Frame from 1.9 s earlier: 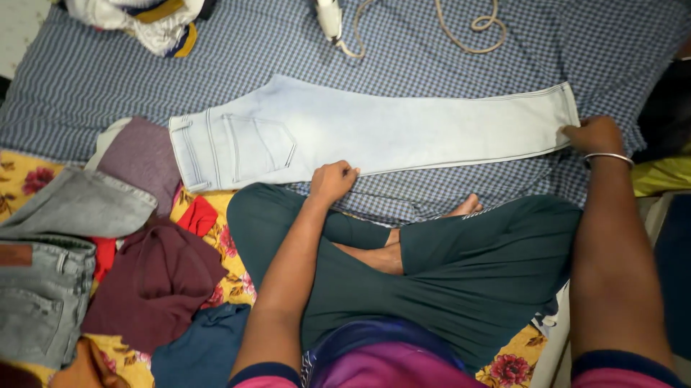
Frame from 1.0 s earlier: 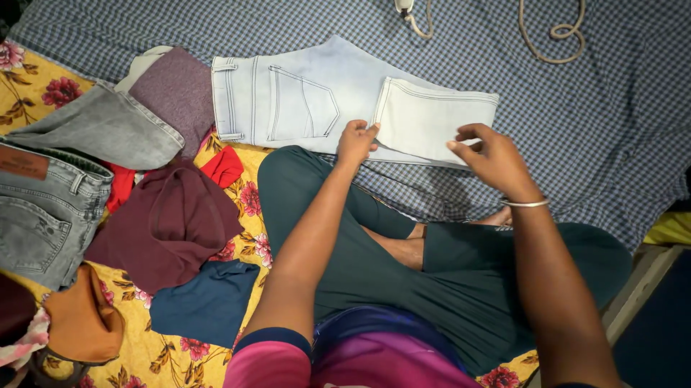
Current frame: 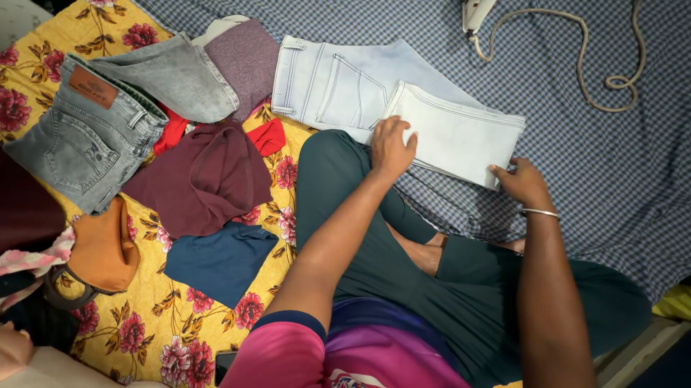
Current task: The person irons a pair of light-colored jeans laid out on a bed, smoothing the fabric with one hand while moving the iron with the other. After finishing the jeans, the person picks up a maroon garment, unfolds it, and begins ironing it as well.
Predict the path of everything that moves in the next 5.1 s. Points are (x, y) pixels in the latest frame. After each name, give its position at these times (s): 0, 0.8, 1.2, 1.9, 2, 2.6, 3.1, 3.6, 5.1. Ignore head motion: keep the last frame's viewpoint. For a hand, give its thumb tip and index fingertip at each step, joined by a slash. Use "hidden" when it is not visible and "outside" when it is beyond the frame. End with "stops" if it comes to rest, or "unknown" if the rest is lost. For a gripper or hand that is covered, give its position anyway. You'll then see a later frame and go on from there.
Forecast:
light blue jeans: (395, 108) (325, 89) (325, 89) (356, 30) outside outside stops
maroon shorts: (202, 179) (202, 179) (202, 179) (202, 179) (202, 179) (202, 179) (211, 166) (243, 162) (574, 187)
left hand: (415, 135)/(407, 126) (395, 173)/(390, 165) (296, 123)/(296, 132) outside outside (327, 26)/(329, 32) (228, 161)/(187, 147) (253, 139)/(247, 157) (469, 81)/(447, 81)
right hand: (492, 170)/(516, 164) (374, 182)/(369, 165) (461, 188)/(454, 187) (462, 184)/(458, 185) (463, 186)/(460, 186) (454, 185)/(453, 182) (444, 177)/(443, 176) (434, 178)/(434, 174) outside

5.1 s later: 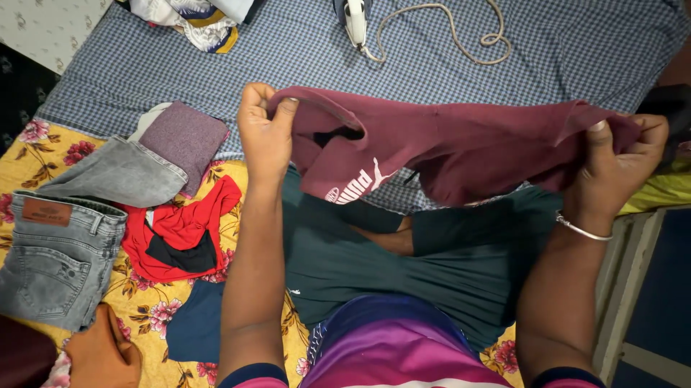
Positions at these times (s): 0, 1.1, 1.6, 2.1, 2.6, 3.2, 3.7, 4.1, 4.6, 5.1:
maroon shorts: (443, 140) (349, 157) (351, 161) (365, 203) (368, 167) (378, 201) (376, 192) (372, 201) (403, 146) (427, 105)
left hand: (295, 96)/(278, 102) (343, 151)/(350, 138) (280, 157)/(266, 147) (409, 210)/(401, 185) (353, 151)/(343, 141) (379, 201)/(375, 177) (317, 189)/(316, 179) (314, 190)/(313, 180) unknown
right hand: (595, 125)/(621, 132) (372, 227)/(383, 189) (464, 148)/(459, 149) (406, 196)/(404, 179) (411, 179)/(409, 168) (394, 193)/(393, 175) (436, 177)/(448, 168) (435, 196)/(441, 181) unknown

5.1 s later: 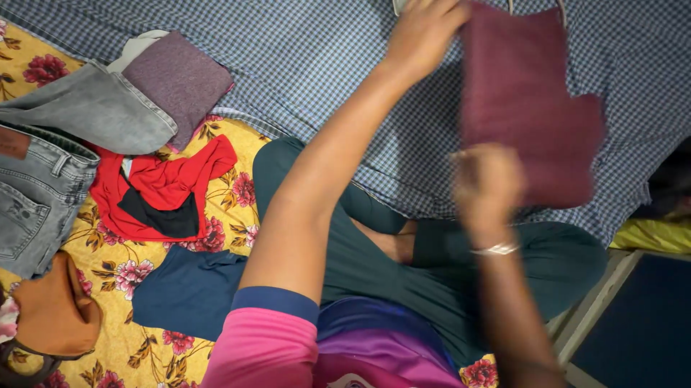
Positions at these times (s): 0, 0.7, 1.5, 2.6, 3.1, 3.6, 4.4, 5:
maroon shorts: (524, 108) (465, 109) (456, 120) (466, 109) (465, 108) (458, 104) (462, 115) (463, 126)
white corded clothes iron: (401, 6) (401, 6) (401, 6) (401, 6) (401, 6) (401, 6) outside (650, 132)
left hand: (433, 41)/(440, 30) (391, 168)/(380, 143) (376, 112)/(365, 100) (387, 70)/(382, 63) (388, 73)/(384, 68) (388, 70)/(383, 65) (394, 75)/(390, 69) (383, 52)/(378, 50)
right hand: (466, 165)/(470, 158) (470, 198)/(475, 170) (524, 121)/(546, 114) (557, 56)/(561, 42) (550, 76)/(561, 60) unknown

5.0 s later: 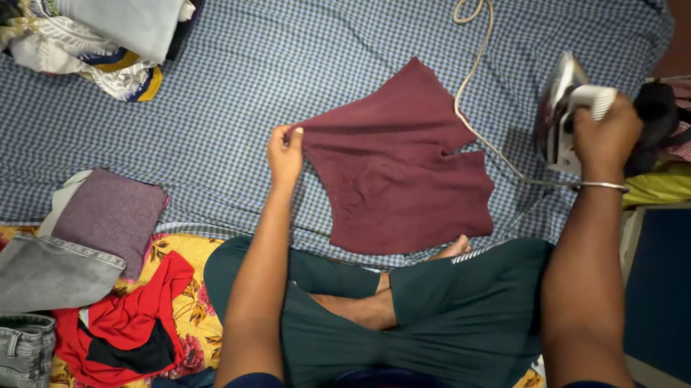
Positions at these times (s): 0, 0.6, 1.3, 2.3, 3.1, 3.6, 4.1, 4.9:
maroon shorts: (397, 167) (380, 157) (365, 163) (371, 159) (366, 159) (364, 160) (361, 155) (368, 156)
white corded clothes iron: (569, 113) (458, 124) (427, 148) (436, 155) (430, 152) (396, 183) (426, 156) (407, 174)
left hand: (297, 130)/(292, 129) (282, 125)/(261, 110) (282, 132)/(270, 122) (343, 253)/(345, 249) (357, 243)/(343, 244) (353, 229)/(341, 233) (313, 198)/(290, 191) (318, 199)/(314, 197)
right hand: (587, 117)/(593, 102) (456, 121)/(464, 110) (409, 138)/(435, 131) (427, 159)/(441, 143) (419, 154)/(431, 142) (388, 198)/(396, 179) (412, 160)/(422, 148) (397, 181)/(409, 164)

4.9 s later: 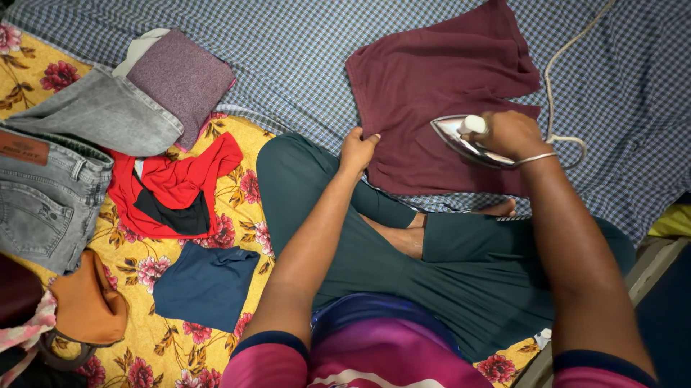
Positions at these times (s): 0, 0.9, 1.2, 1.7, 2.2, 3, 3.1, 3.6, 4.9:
maroon shorts: (443, 108) (444, 101) (445, 102) (447, 108) (467, 93) (469, 97) (470, 98) (459, 91) (454, 86)
white corded clothes iron: (473, 140) (479, 129) (519, 125) (543, 110) (600, 98) (668, 70) (669, 75) (659, 84) (485, 85)
left hand: (377, 136)/(373, 135) (389, 142)/(389, 146) (389, 140)/(389, 144) (366, 87)/(353, 83) (474, 15)/(475, 6) unknown
right hand: (465, 139)/(482, 127) (471, 129)/(487, 117) (513, 120)/(527, 111) (548, 109)/(549, 98) (604, 97)/(619, 88) (671, 58)/(688, 59) (667, 65)/outside (662, 73)/(681, 77) (479, 84)/(512, 74)

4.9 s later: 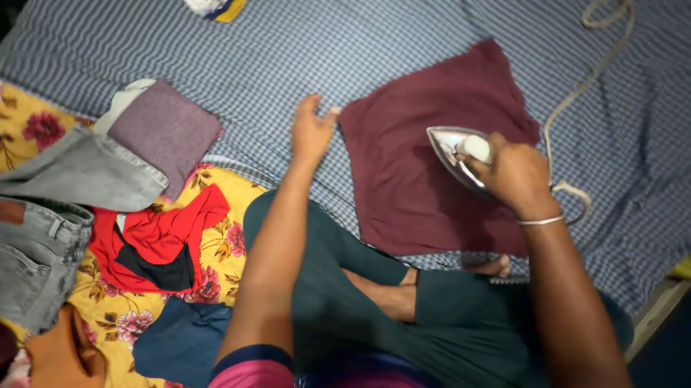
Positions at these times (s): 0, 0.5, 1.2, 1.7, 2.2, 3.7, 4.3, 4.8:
white corded clothes iron: (466, 158) (396, 138) (469, 96) (505, 98) (539, 98) (491, 91) (544, 110) (523, 114)
left hand: (335, 115)/(317, 102) (352, 116)/(345, 112) (351, 114)/(345, 113) (354, 114)/(348, 112) stops
right hand: (461, 158)/(492, 150) (391, 129)/(413, 124) (464, 78)/(493, 76) (500, 82)/(531, 81) (534, 75)/(565, 76) (487, 68)/(518, 66) (534, 101)/(562, 94) (514, 101)/(550, 98)

